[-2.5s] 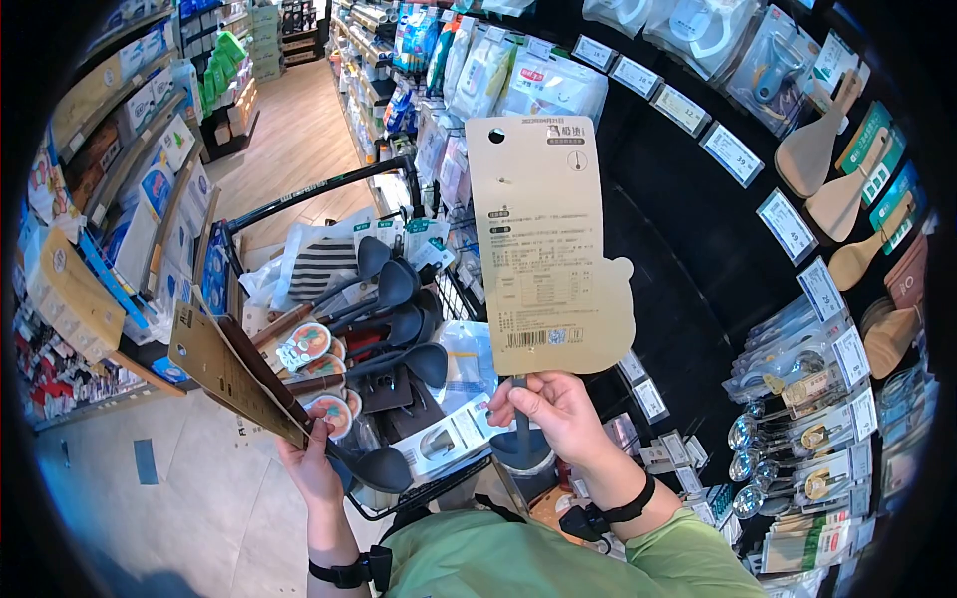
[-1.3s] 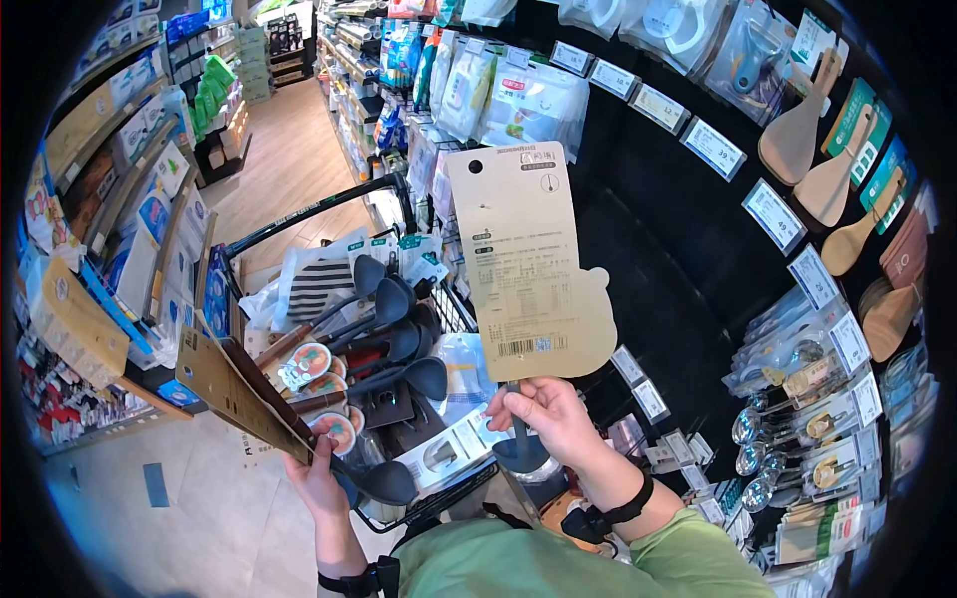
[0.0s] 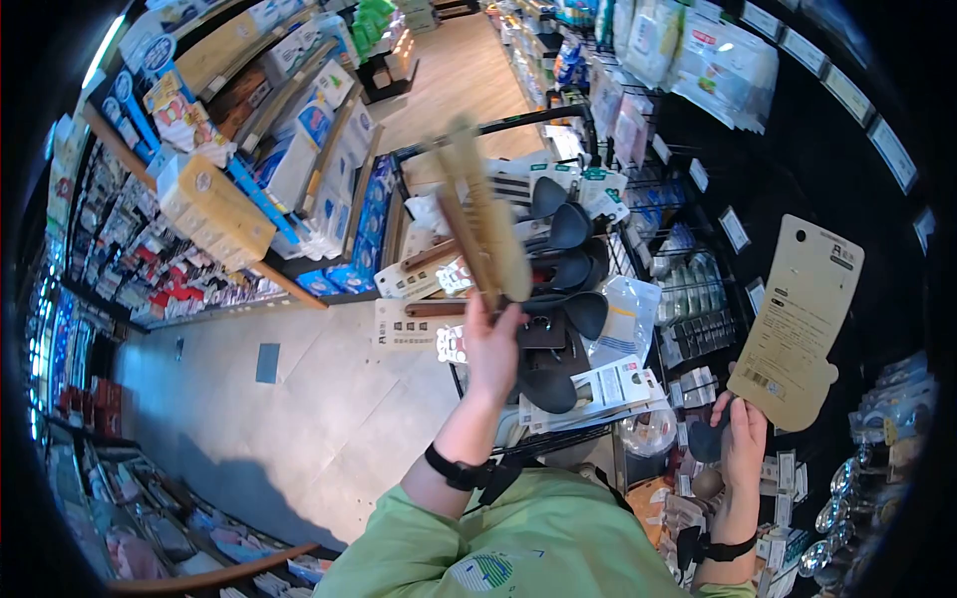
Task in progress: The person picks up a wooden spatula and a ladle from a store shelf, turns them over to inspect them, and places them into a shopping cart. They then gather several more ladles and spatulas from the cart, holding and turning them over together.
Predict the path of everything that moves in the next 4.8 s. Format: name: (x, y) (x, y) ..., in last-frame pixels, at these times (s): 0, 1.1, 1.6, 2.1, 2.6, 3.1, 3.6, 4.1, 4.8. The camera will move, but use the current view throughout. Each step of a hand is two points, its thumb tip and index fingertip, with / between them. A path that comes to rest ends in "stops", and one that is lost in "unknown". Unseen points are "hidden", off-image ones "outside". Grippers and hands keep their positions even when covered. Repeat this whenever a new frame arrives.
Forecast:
bunch of carded ladles with wooden handles: (490, 254) (487, 269) (491, 269) (491, 269) (491, 269) (487, 268) (462, 268) (452, 273) (447, 284)
gray ladle on a tan card: (778, 366) (749, 386) (751, 356) (749, 373) (732, 294) (578, 217) (573, 213) (549, 218) (534, 228)
left hand: (514, 306)/(504, 287) (516, 324)/(474, 294) (656, 378)/(662, 343) (715, 391)/(721, 356) (509, 338)/(486, 327) (521, 305)/(516, 300) (510, 320)/(507, 311) (500, 326)/(495, 314) (496, 333)/(492, 322)
right hand: (740, 398)/(728, 392) (719, 404)/(717, 395) (718, 405)/(703, 390) (722, 422)/(703, 428) (705, 353)/(689, 357) (569, 268)/(559, 275) (561, 263)/(550, 271) (539, 267)/(529, 275) (528, 277)/(518, 282)

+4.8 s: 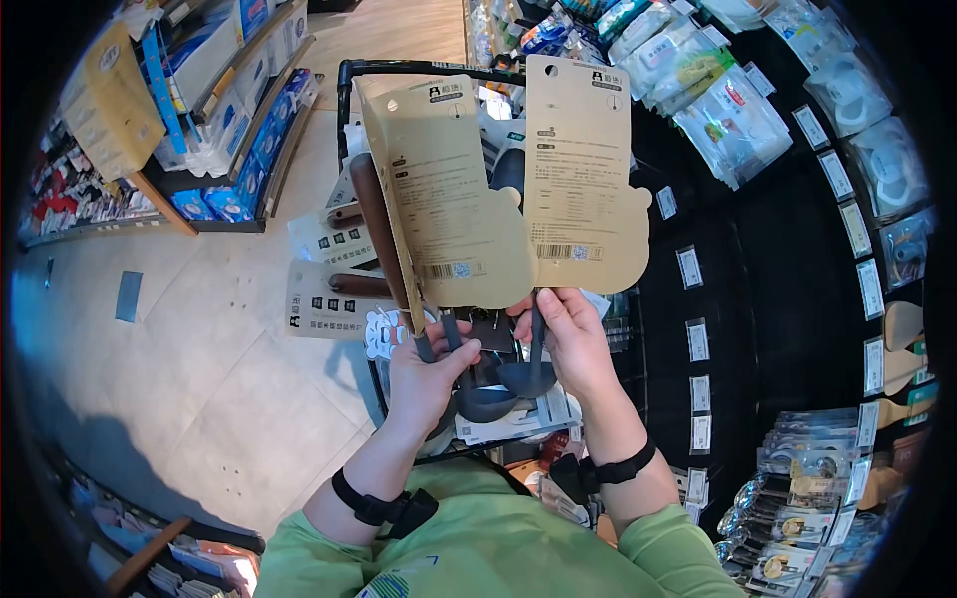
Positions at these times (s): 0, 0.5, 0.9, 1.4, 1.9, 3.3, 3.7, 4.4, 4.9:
bunch of carded ladles with wooden handles: (426, 272) (425, 271) (438, 269) (439, 269) (448, 269) (198, 412) (225, 391) (345, 332) (315, 350)
gray ladle on a tan card: (386, 287) (386, 287) (386, 287) (386, 287) (386, 287) (424, 287) (573, 230) (649, 243) (502, 235)
left hand: (475, 345)/(466, 327) (473, 343)/(463, 326) (460, 338)/(462, 315) (458, 340)/(465, 318) (465, 340)/(467, 316) (239, 414)/(251, 398) (271, 392)/(284, 379) (391, 342)/(398, 333) (382, 375)/(392, 348)
right hand: (546, 290)/(524, 290) (543, 289)/(522, 291) (543, 289)/(523, 292) (551, 288)/(533, 289) (535, 285)/(526, 294) (459, 292)/(456, 277) (533, 270)/(530, 254) (608, 305)/(591, 288) (506, 318)/(491, 314)

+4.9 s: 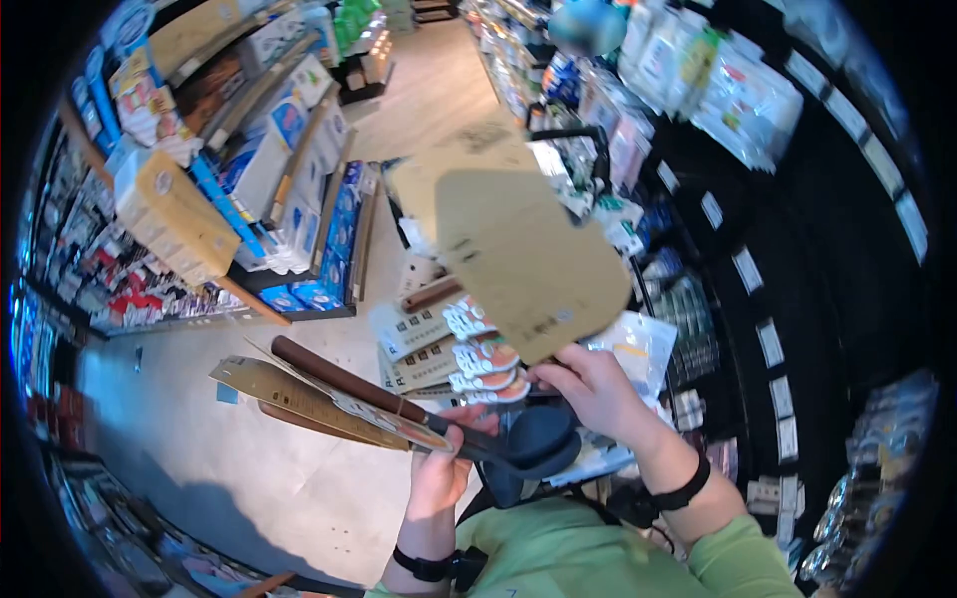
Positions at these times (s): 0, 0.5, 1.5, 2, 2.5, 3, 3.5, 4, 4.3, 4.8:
bunch of carded ladles with wooden handles: (392, 414) (383, 414) (343, 448) (337, 445) (379, 409) (421, 461) (464, 446) (420, 440) (413, 428) (423, 424)
gray ladle on a tan card: (535, 299) (554, 291) (394, 417) (377, 412) (406, 408) (446, 472) hidden hidden hidden hidden
gray ladle on a tan card: (476, 273) (476, 273) (476, 273) (476, 273) (476, 273) (476, 273) (476, 273) (476, 272) (574, 184) (654, 223)
left hand: (452, 429)/(461, 407) (447, 428)/(458, 408) (433, 463)/(427, 433) (429, 456)/(421, 418) (443, 408)/(447, 385) (512, 455)/(481, 415) (509, 427)/(493, 415) (486, 422)/(478, 412) (472, 417)/(466, 407) (486, 415)/(475, 403)
right hand: (543, 371)/(532, 369) (539, 370)/(530, 368) (441, 427)/(432, 393) (437, 428)/(417, 377) (474, 426)/(448, 373) (574, 434)/(526, 387) (590, 305)/(574, 289) (509, 265)/(497, 257) (545, 210)/(538, 200) (646, 305)/(622, 295)

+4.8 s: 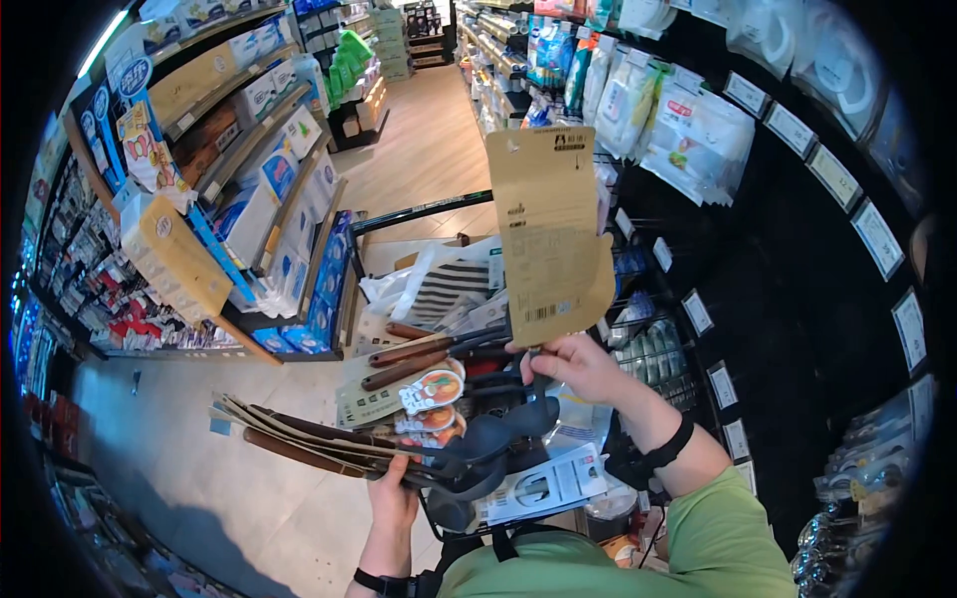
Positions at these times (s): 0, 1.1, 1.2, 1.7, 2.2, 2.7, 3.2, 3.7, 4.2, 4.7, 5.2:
bunch of carded ladles with wooden handles: (351, 454) (378, 470) (378, 471) (376, 468) (375, 467) (377, 466) (376, 467) (368, 473) (345, 490) (399, 415) (421, 399)
gray ladle on a tan card: (549, 284) (560, 308) (559, 306) (561, 299) (555, 300) (550, 302) (550, 306) (500, 380) (455, 467) (495, 348) (522, 337)
left hand: (403, 452)/(398, 442) (421, 469)/(412, 455) (420, 468)/(411, 455) (420, 467)/(411, 454) (419, 466)/(408, 453) (418, 466)/(410, 454) (419, 466)/(412, 454) (422, 472)/(417, 458) (386, 483)/(409, 466) (422, 447)/(419, 439) (434, 440)/(428, 429)
right hand: (533, 363)/(514, 354) (546, 384)/(527, 372) (545, 383)/(526, 370) (546, 373)/(527, 362) unknown

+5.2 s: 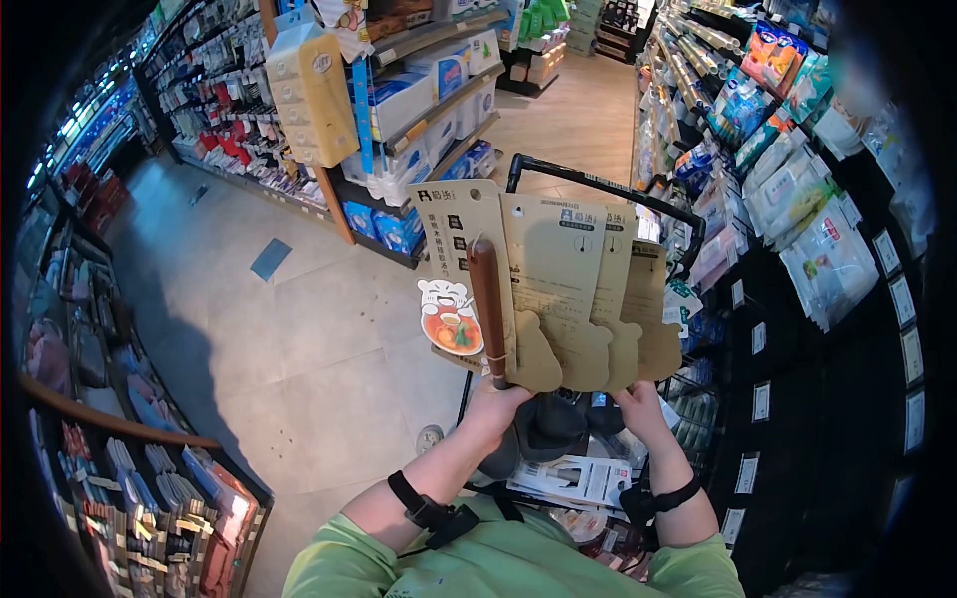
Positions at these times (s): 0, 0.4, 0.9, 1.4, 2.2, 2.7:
bunch of carded ladles with wooden handles: (546, 341) (512, 362) (460, 469) (469, 452) (505, 432) (447, 423)
gray ladle on a tan card: (650, 336) (601, 368) (535, 425) (509, 411) (552, 403) (489, 397)
gray ladle on a tan card: (535, 311) (535, 311) (535, 311) (544, 312) (744, 310) (703, 333)
left hand: (537, 384)/(534, 371) (529, 405)/(522, 385) (523, 412)/(539, 402) (513, 437)/(530, 417) (556, 415)/(564, 416) (496, 433)/(497, 417)
right hand: (609, 383)/(603, 381) (596, 403)/(597, 387) (561, 440)/(559, 426) (577, 325)/(579, 307) (700, 321)/(692, 317) (687, 374)/(680, 361)

